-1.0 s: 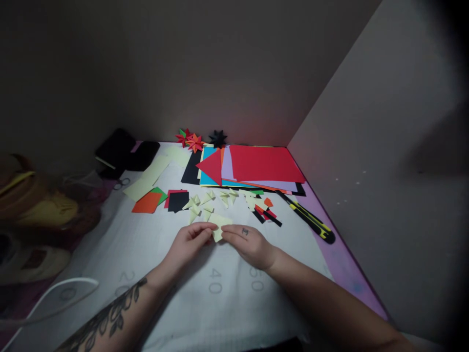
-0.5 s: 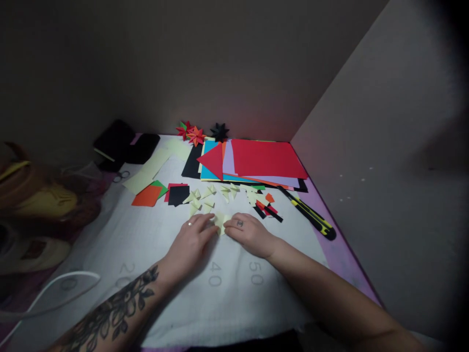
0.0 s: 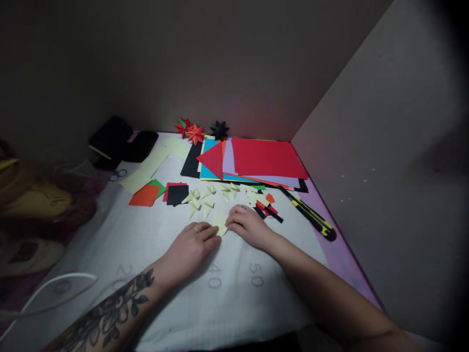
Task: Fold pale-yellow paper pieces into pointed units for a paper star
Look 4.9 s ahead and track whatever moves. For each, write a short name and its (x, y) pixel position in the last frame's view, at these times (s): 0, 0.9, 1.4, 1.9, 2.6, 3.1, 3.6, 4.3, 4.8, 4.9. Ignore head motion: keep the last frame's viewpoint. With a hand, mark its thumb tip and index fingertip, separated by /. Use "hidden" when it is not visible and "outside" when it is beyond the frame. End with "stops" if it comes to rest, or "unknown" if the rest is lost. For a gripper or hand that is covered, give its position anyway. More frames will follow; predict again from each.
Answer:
left hand: (213, 245)/(220, 240) (215, 244)/(225, 236) (216, 244)/(222, 239) (218, 244)/(223, 241) (213, 244)/(221, 243) (211, 245)/(223, 239) (214, 246)/(219, 244) (216, 256)/(223, 244) (213, 258)/(222, 250) (214, 257)/(225, 245)
right hand: (228, 224)/(225, 227) (227, 219)/(226, 223) (226, 218)/(226, 222) (227, 218)/(226, 221) (227, 218)/(226, 222) (227, 218)/(226, 221) (230, 215)/(231, 214) (242, 227)/(226, 222) (235, 229)/(222, 223) (231, 223)/(223, 220)

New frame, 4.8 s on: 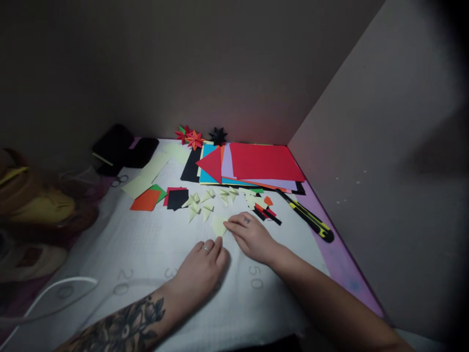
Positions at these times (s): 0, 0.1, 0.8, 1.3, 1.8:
left hand: (212, 262)/(222, 253) (213, 260)/(225, 248) (214, 254)/(225, 235) stops
right hand: (234, 232)/(222, 226) (230, 226)/(222, 223) (227, 220)/(225, 224) (230, 222)/(223, 218) (245, 225)/(232, 217)

